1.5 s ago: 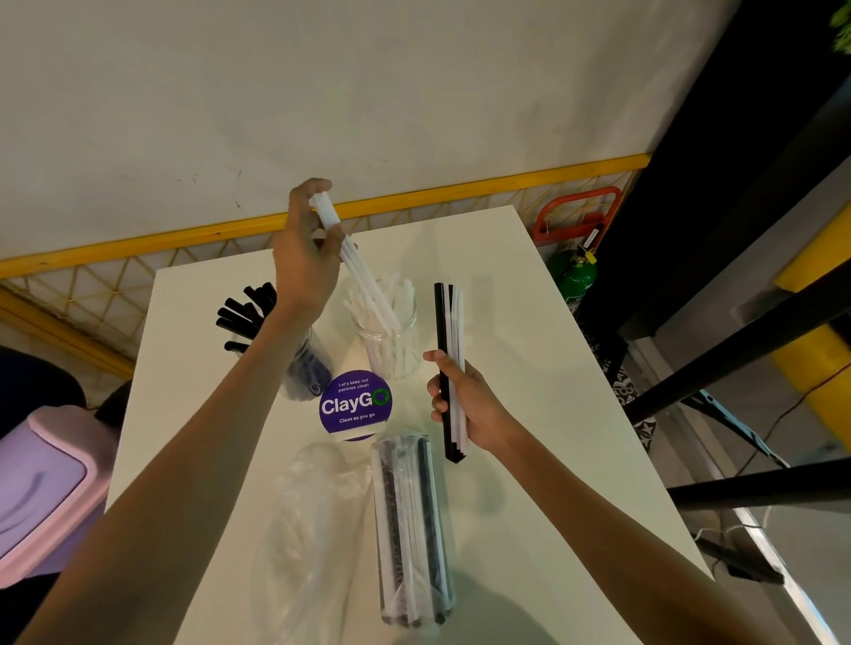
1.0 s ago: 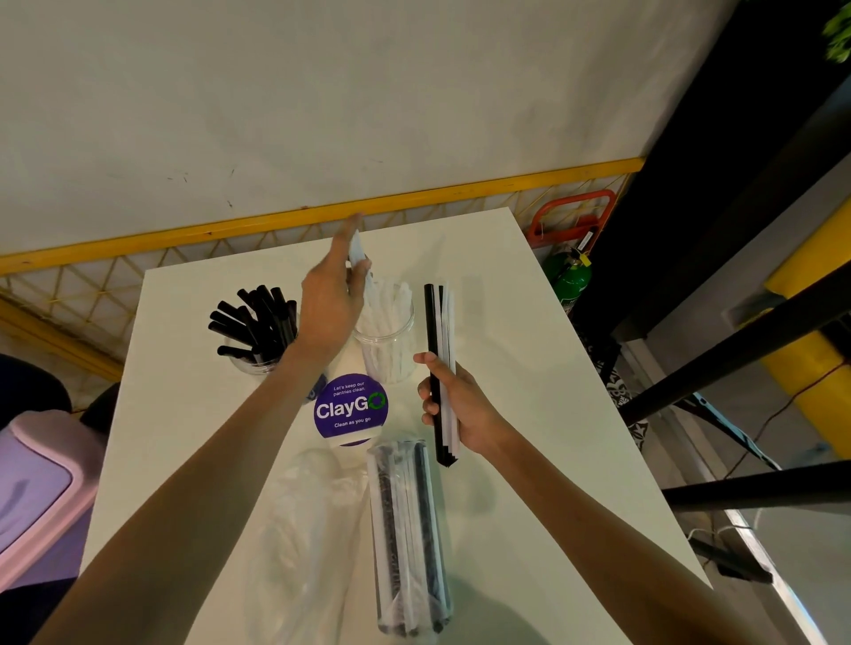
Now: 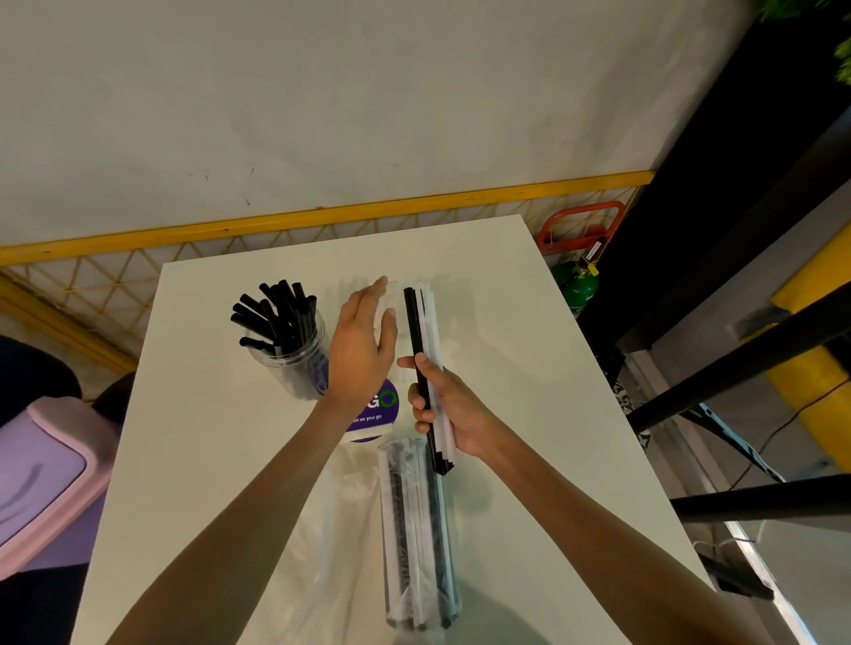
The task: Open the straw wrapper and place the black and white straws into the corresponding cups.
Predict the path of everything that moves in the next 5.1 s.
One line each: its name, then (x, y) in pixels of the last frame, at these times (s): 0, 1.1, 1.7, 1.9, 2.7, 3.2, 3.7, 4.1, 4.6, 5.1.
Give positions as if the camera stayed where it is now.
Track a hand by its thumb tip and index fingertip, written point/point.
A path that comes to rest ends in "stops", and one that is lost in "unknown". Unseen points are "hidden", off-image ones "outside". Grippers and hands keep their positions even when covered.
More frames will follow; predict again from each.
bunch of black and white straws: (429, 379) (349, 392) (343, 391) (340, 392) (371, 386) (410, 390) (457, 382) (458, 374) (449, 373) (442, 374)
black straw: hidden (196, 249) (284, 326) hidden hidden hidden hidden hidden hidden hidden
small bunch of white straws: hidden hidden hidden hidden hidden (391, 379) (352, 268) (365, 257) (388, 313) hidden
black straw: hidden hidden hidden hidden hidden hidden (457, 382) (457, 374) (446, 373) (441, 374)
left hand: (387, 307)/(382, 280) (145, 194)/(88, 146) (266, 307)/(269, 285) (273, 323)/(277, 309) (366, 330)/(359, 334) (385, 336)/(384, 337) (337, 237)/(333, 235) (358, 221)/(349, 215) (391, 282)/(388, 236) (403, 318)/(396, 292)
right hand: (414, 354)/(395, 366) (324, 377)/(311, 393) (325, 366)/(303, 387) (332, 358)/(300, 389) (365, 354)/(341, 385) (399, 368)/(376, 388) (455, 354)/(425, 371) (457, 348)/(427, 362) (445, 345)/(416, 360) (438, 346)/(407, 362)

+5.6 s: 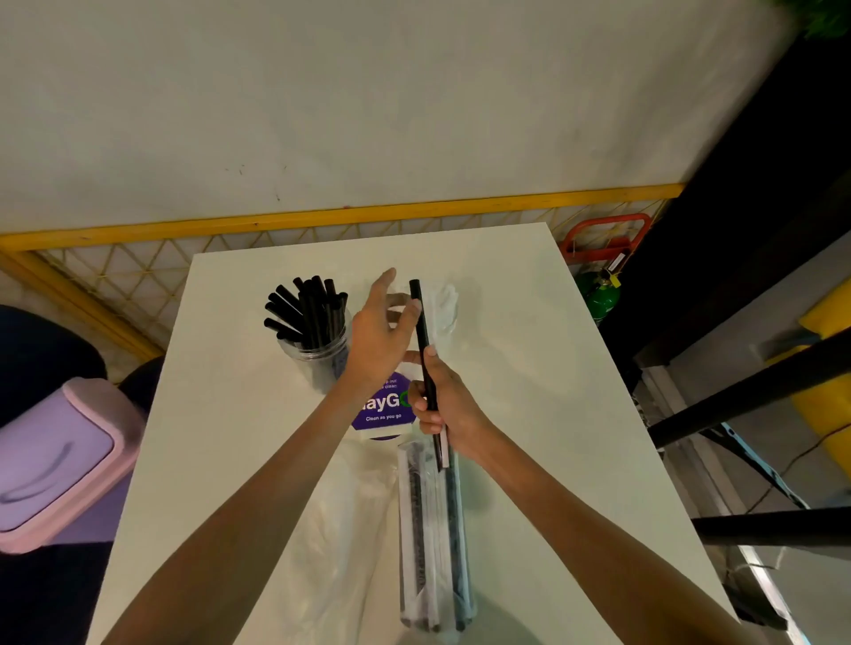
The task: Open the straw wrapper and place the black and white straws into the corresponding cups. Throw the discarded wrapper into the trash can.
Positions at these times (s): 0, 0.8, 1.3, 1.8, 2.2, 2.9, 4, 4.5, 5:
black straw: (427, 374) (259, 262) (317, 324) hidden hidden hidden hidden hidden hidden
white straw: hidden (387, 392) (371, 383) (370, 379) (400, 372) (408, 275) hidden hidden hidden
empty clear plastic wrapper: (340, 540) (340, 540) (340, 540) (340, 540) (340, 540) (340, 540) (340, 540) (340, 540) (342, 559)
left hand: (414, 300)/(395, 270) (235, 221)/(194, 170) (297, 313)/(298, 291) (316, 303)/(312, 278) (387, 318)/(380, 296) (406, 237)/(399, 191) (361, 355)/(364, 337) (356, 501)/(273, 476) (326, 532)/(311, 510)
right hand: (426, 345)/(393, 358) (379, 379)/(358, 384) (367, 371)/(344, 376) (367, 366)/(344, 369) (392, 366)/(373, 371) (432, 359)/(410, 366) (403, 378)/(379, 387) (363, 444)/(352, 450) (360, 453)/(354, 457)

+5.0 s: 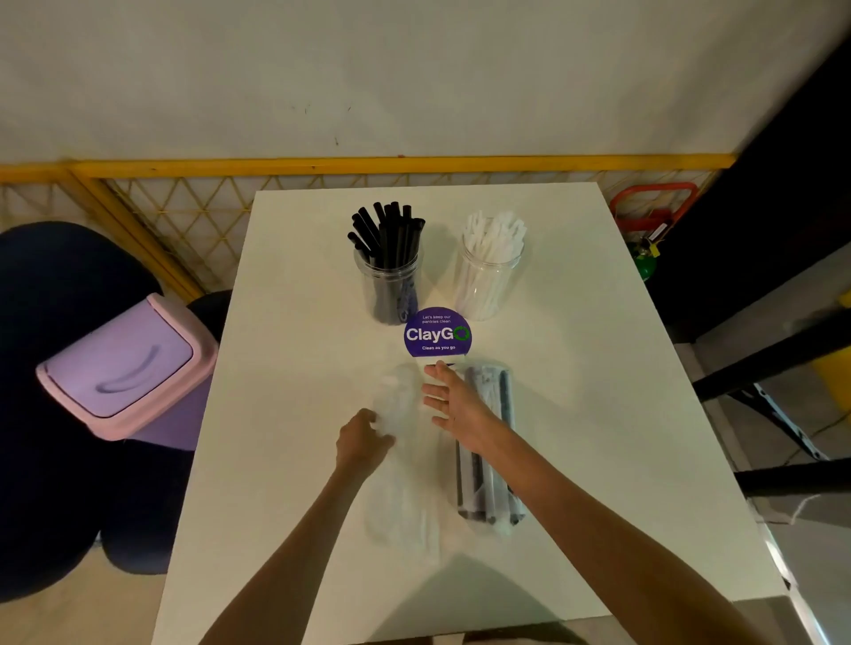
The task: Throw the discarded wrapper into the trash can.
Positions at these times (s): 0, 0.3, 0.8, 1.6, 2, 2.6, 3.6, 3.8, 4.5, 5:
empty clear plastic wrapper: (403, 463) (405, 409) (441, 398) (438, 377) (423, 371) (370, 341) (253, 344) (251, 340) (158, 338) hidden
purple trash can swing lid: (118, 359) (118, 359) (118, 359) (118, 359) (118, 359) (118, 359) (118, 359) (118, 359) (118, 359) (110, 342)
left hand: (391, 437)/(375, 419) (379, 395)/(371, 384) (428, 400)/(439, 382) (420, 359)/(428, 356) (407, 349)/(414, 338) (376, 344)/(372, 315) (235, 327)/(241, 338) (247, 336)/(239, 319) (146, 347)/(143, 342) (179, 354)/(190, 363)
right hand: (433, 362)/(421, 371) (414, 355)/(433, 359) (430, 344)/(415, 365) (456, 394)/(435, 372) (444, 358)/(419, 348) (367, 318)/(340, 327) (269, 302)/(246, 331) (262, 287)/(246, 323) (186, 304)/(187, 330) (196, 313)/(200, 334)

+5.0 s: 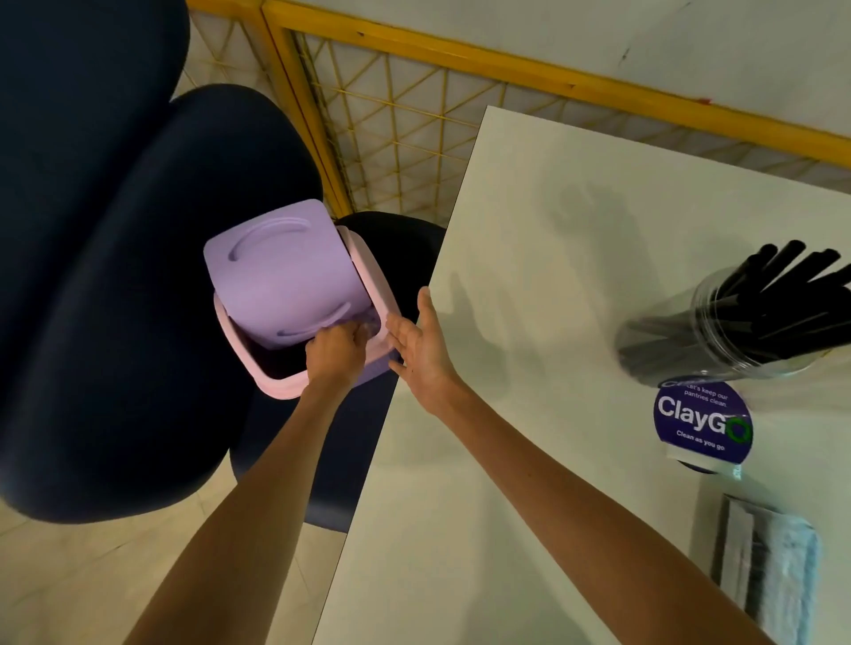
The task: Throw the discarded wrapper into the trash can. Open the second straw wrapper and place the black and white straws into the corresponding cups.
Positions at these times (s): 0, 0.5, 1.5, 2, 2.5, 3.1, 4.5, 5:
plastic pack of black and white straws: (767, 579) (767, 579) (739, 615) (717, 593) (706, 565) (724, 564) (722, 577) (816, 630)
left hand: (360, 321)/(365, 329) (485, 335)/(466, 301) (819, 609)/(723, 534) (801, 628)/(723, 540) (764, 573)/(702, 522) (796, 583)/(726, 514) (788, 601)/(710, 529) (836, 570)/(780, 484)
right hand: (413, 298)/(394, 310) (517, 336)/(471, 334) outside/(848, 552) outside/(785, 561) (825, 548)/(767, 539) (792, 556)/(786, 564) outside outside

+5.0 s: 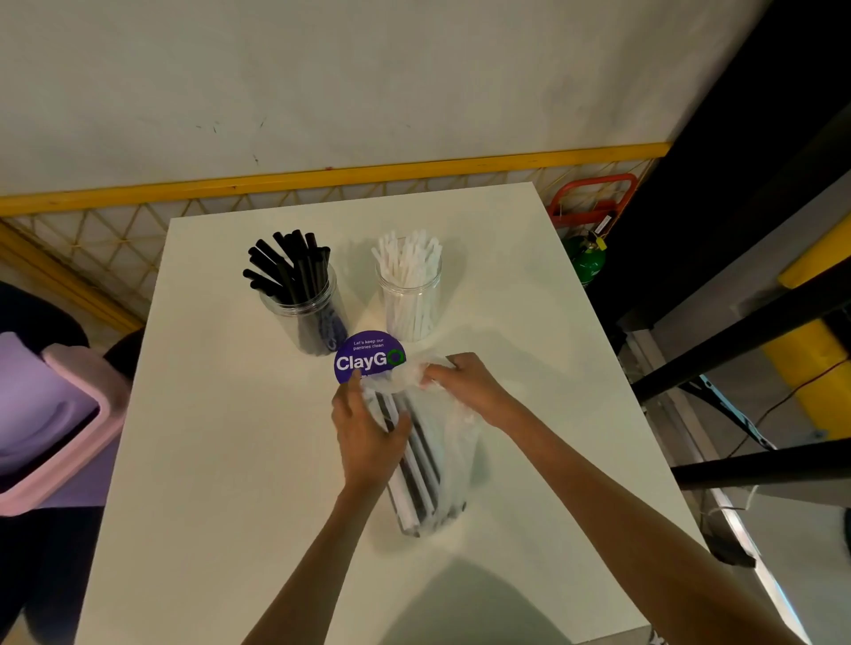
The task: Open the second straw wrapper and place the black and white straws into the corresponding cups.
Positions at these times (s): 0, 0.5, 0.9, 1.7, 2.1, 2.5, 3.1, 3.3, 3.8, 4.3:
plastic pack of black and white straws: (419, 452) (427, 459) (421, 467) (428, 472) (429, 456) (433, 446) (411, 433) (406, 435) (395, 429) (394, 434)
left hand: (405, 407)/(356, 372) (375, 370)/(372, 362) (313, 356)/(335, 381) (449, 373)/(438, 356) (417, 362)/(397, 371) (351, 404)/(351, 391) (344, 406)/(340, 405) (325, 395)/(325, 398) (328, 389)/(312, 398) (347, 413)/(322, 409)
right hand: (420, 375)/(436, 385) (487, 351)/(469, 358) (528, 321)/(512, 353) (441, 420)/(468, 410) (445, 379)/(463, 380) (505, 354)/(502, 359) (518, 377)/(490, 357) (490, 387)/(467, 361) (428, 399)/(456, 348) (450, 347)/(431, 364)

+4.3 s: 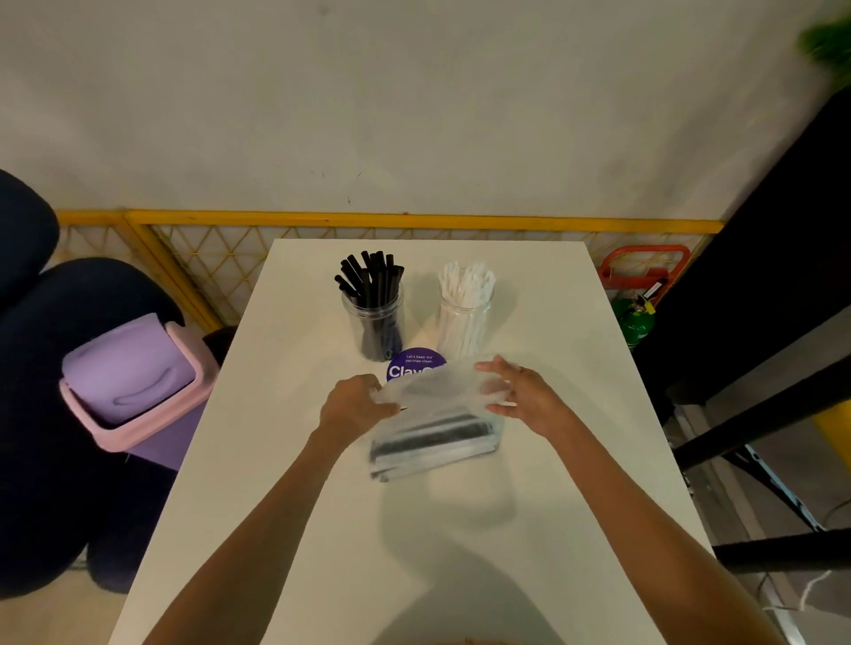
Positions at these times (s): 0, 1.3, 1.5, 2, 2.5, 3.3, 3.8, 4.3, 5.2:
left hand: (398, 401)/(377, 395) (367, 400)/(372, 416) (364, 393)/(374, 407) (367, 403)/(331, 408) (357, 434)/(361, 433) (360, 423)/(364, 424) (366, 408)/(338, 399) (368, 452)/(359, 408) (367, 430)/(362, 397)
right hand: (493, 357)/(475, 370) (518, 370)/(503, 368) (481, 393)/(487, 395) (478, 391)/(499, 406) (512, 394)/(507, 387) (497, 375)/(478, 386) (476, 389)/(502, 382) (496, 430)/(486, 390) (410, 441)/(402, 406)

